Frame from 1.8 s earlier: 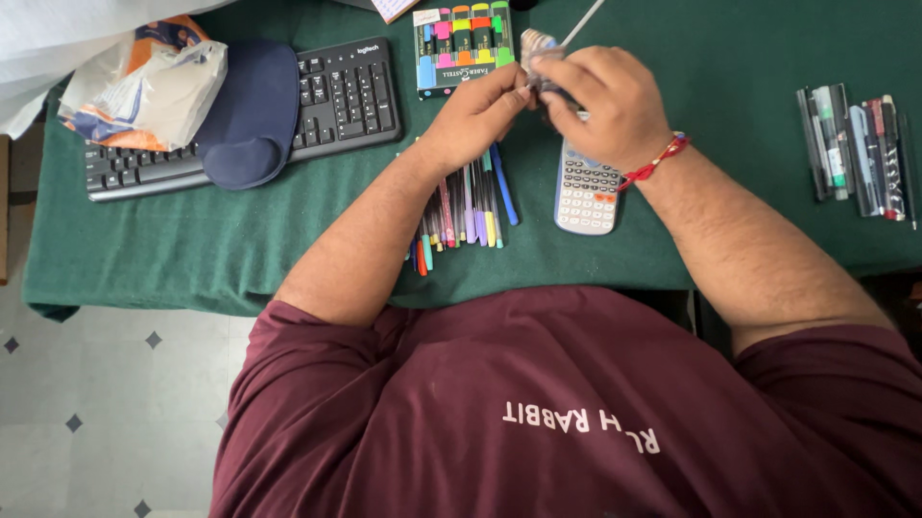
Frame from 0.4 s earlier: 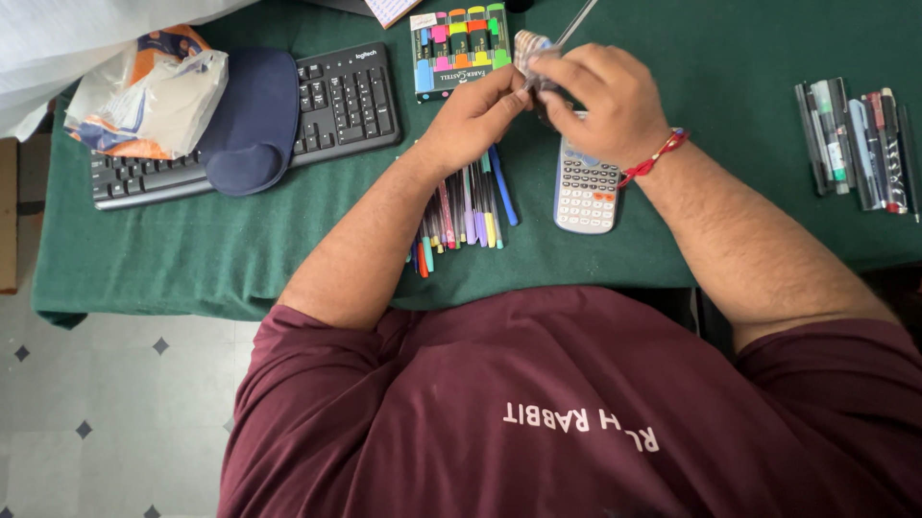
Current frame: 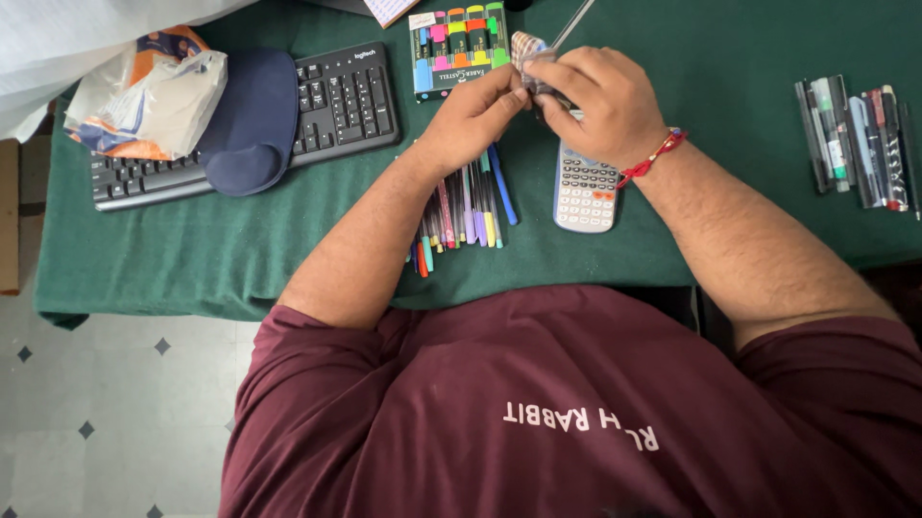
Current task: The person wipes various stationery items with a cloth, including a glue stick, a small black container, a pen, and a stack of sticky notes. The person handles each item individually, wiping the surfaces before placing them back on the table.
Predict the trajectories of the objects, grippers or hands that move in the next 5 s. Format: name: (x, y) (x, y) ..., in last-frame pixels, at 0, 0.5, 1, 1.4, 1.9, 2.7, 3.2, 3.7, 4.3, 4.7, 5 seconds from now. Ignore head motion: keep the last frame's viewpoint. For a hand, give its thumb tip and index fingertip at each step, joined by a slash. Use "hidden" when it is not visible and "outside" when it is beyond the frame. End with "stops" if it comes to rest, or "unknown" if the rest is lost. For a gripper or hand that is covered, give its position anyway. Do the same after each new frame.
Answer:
slim silver pen: (555, 48) (549, 56) (545, 65) (545, 64) (539, 70) (538, 75) (537, 66) (535, 65) (538, 67) (544, 58) (563, 54)
plaid cloth: (533, 62) (538, 57) (547, 53) (546, 59) (549, 55) (545, 62) (528, 60) (530, 50) (552, 34) (535, 57) (545, 58)
right hand: (550, 93)/(539, 63) (557, 89)/(549, 59) (565, 75)/(559, 45) (558, 81)/(551, 49) (559, 77)/(551, 47) (558, 89)/(549, 55) (549, 93)/(539, 58) (551, 85)/(540, 53) (569, 49)/(570, 8) (559, 69)/(559, 34) (557, 76)/(556, 47)

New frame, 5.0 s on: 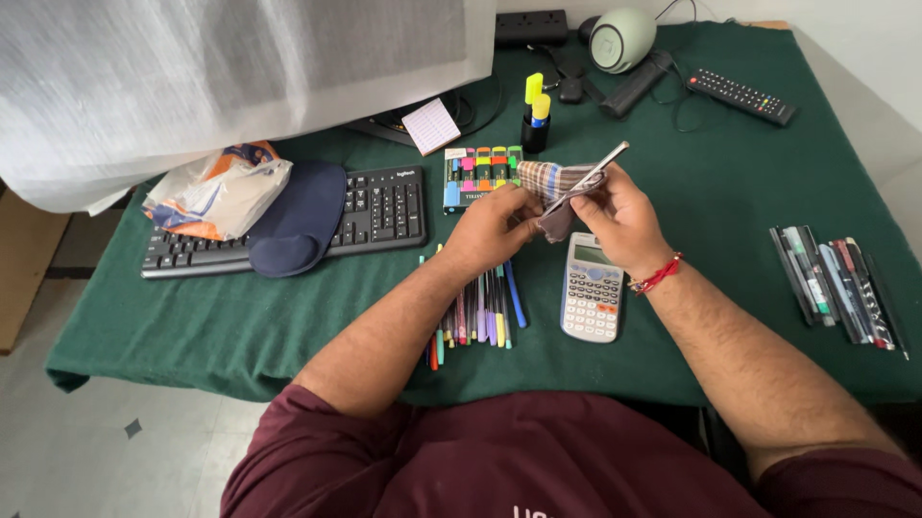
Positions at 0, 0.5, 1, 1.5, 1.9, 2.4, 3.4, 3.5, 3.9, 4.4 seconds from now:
slim silver pen: (573, 189) (582, 167) (512, 182) (504, 166) (526, 187) (522, 184) (541, 189) (540, 196) (534, 201) (533, 157)
plaid cloth: (559, 190) (565, 187) (554, 205) (556, 201) (553, 205) (552, 205) (542, 205) (582, 181) (577, 180) (619, 170)
left hand: (537, 226)/(534, 214) (552, 226)/(546, 183) (512, 179)/(512, 174) (504, 168)/(510, 163) (520, 183)/(526, 181) (519, 183)/(525, 177) (528, 189)/(534, 204) (530, 192)/(536, 202) (524, 201)/(535, 198) (518, 179)/(527, 164)
right hand: (568, 204)/(567, 183) (568, 199)/(575, 183) (559, 214)/(559, 195) (559, 207)/(569, 190) (556, 213)/(567, 196) (557, 213)/(565, 195) (559, 206)/(557, 191) (573, 189)/(576, 173) (575, 187)/(573, 170) (621, 153)/(628, 145)

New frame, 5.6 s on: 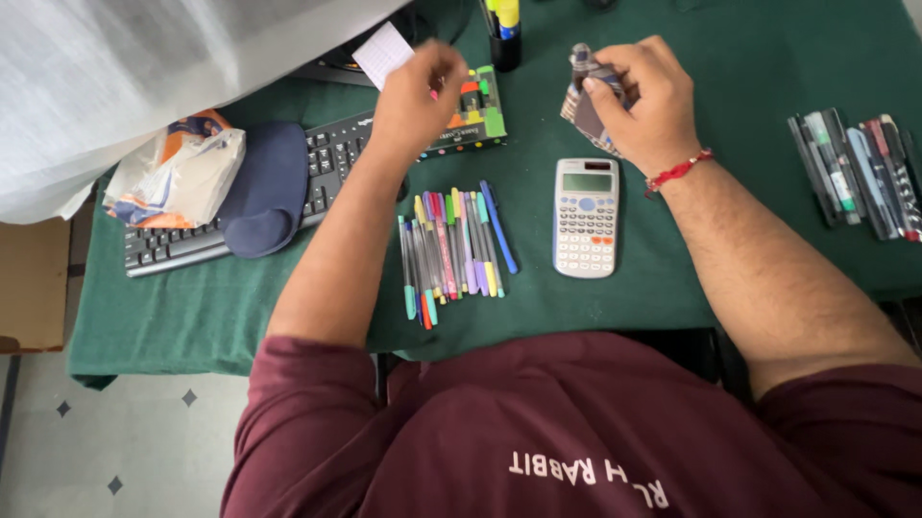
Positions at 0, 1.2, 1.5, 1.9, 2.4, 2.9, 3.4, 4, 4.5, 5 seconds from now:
plaid cloth: (594, 98) (559, 125) (562, 126) (563, 125) (568, 142) (568, 142) (568, 142) (568, 142) (575, 127) (580, 130)
left hand: (463, 70)/(456, 66) (442, 198)/(419, 184) (439, 145)/(426, 125) (432, 150)/(436, 128) (412, 124)/(400, 122) (398, 117)/(391, 118) (364, 106)/(353, 110) (355, 121)/(347, 122) (375, 110)/(366, 109) (408, 79)/(385, 20)
right hand: (594, 82)/(600, 68) (566, 126)/(563, 113) (564, 136)/(563, 119) (562, 128)/(563, 113) (533, 56)/(556, 19) (514, 61)/(528, 46) (584, 89)/(588, 71) (604, 107)/(607, 105) (597, 122)/(596, 113) (599, 125)/(599, 118)

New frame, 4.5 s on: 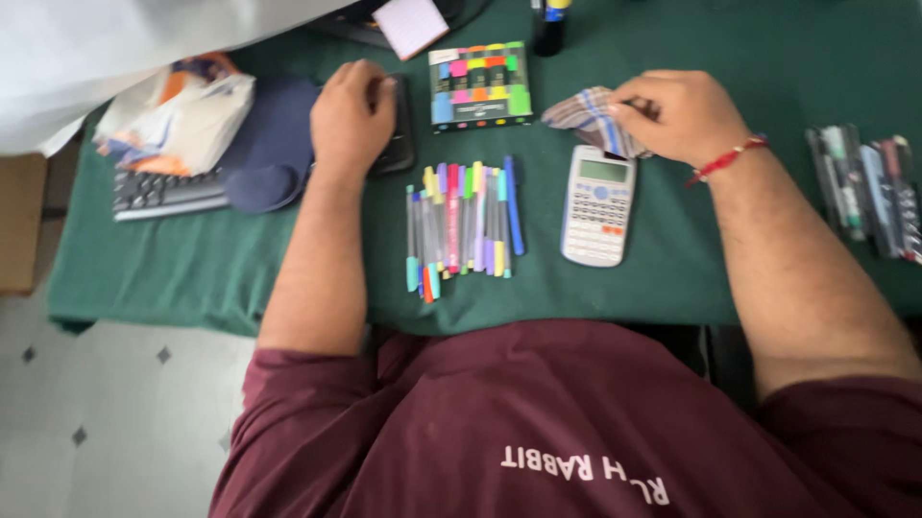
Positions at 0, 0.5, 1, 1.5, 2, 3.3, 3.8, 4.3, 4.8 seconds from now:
plaid cloth: (595, 117) (600, 120) (604, 115) (589, 106) (589, 106) (589, 106) (616, 94) (553, 127) (552, 97)
stack of sticky notes: (411, 24) (416, 20) (420, 25) (538, 133) (542, 133) (511, 103) (516, 102) (554, 114) (546, 129)
left hand: (389, 81)/(381, 81) (424, 53)/outside (408, 29)/(426, 22) (516, 110)/(542, 114) (502, 99)/(550, 111) (500, 112)/(487, 90) (499, 118)/(490, 101) (535, 154)/(535, 127) (533, 147)/(526, 125)
right hand: (616, 113)/(615, 104) (618, 117)/(618, 109) (618, 114)/(621, 104) (563, 146)/(556, 134) (576, 140)/(566, 133) (612, 119)/(623, 91) (644, 88)/(651, 86) (548, 171)/(545, 135) (574, 135)/(558, 114)

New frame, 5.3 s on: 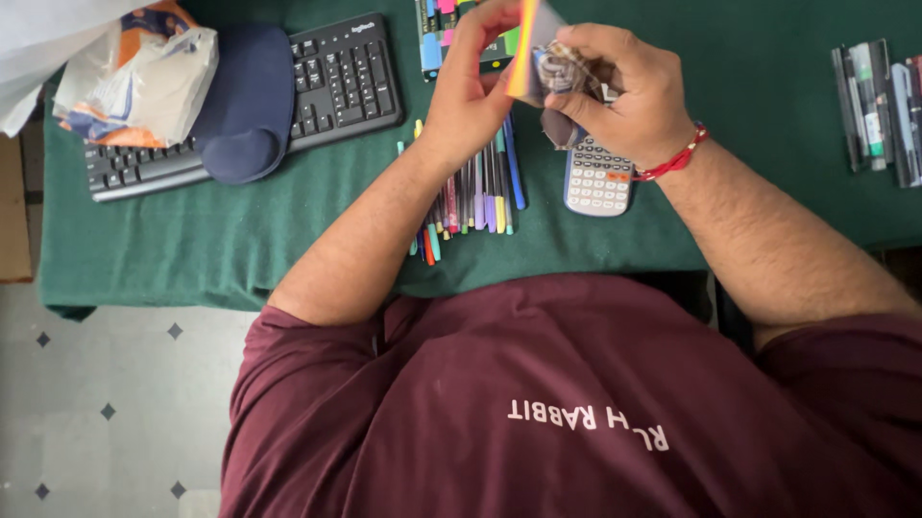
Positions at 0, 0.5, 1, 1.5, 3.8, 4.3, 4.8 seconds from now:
plaid cloth: (565, 79) outside outside (630, 16) outside stops
stack of sticky notes: (534, 52) (558, 21) (563, 54) (556, 54) hidden (454, 17) (454, 17)
left hand: (526, 63)/(518, 11) (537, 68)/(548, 38) (537, 78)/(553, 34) (528, 63)/(540, 27) unknown
right hand: (552, 98)/(565, 41) (611, 40)/(591, 6) (599, 38)/(567, 3) (622, 22)/outside outside outside (894, 25)/(896, 27)

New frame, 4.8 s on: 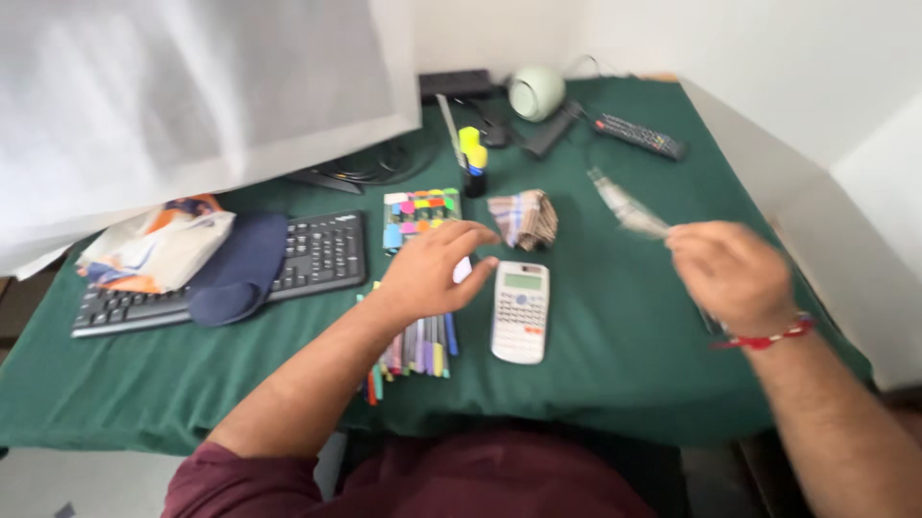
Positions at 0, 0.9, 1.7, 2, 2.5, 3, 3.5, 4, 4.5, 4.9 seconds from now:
plaid cloth: (523, 219) (523, 219) (540, 242) (540, 240) (472, 249) (482, 249) (483, 246) (494, 237) (471, 311) (515, 248)
clear plastic packet with yellow label: (630, 207) (449, 256) (420, 249) (435, 264) (460, 262) (468, 271) (472, 273) (459, 263) (453, 276) (425, 266)
left hand: (494, 266)/(494, 237) (429, 235)/(425, 235) (395, 232)/(381, 215) (417, 244)/(406, 226) (444, 256)/(449, 229) (447, 264)/(459, 243) (455, 271)/(463, 248) (432, 255)/(441, 237) (443, 267)/(444, 245) (414, 245)/(415, 233)
right hand: (681, 241)/(677, 243) (491, 243)/(489, 219) (534, 246)/(536, 212) (536, 237)/(542, 224) (482, 262)/(462, 241) (484, 259)/(468, 247) (486, 253)/(470, 239) (505, 239)/(491, 229) (475, 299)/(457, 282) (504, 258)/(507, 241)

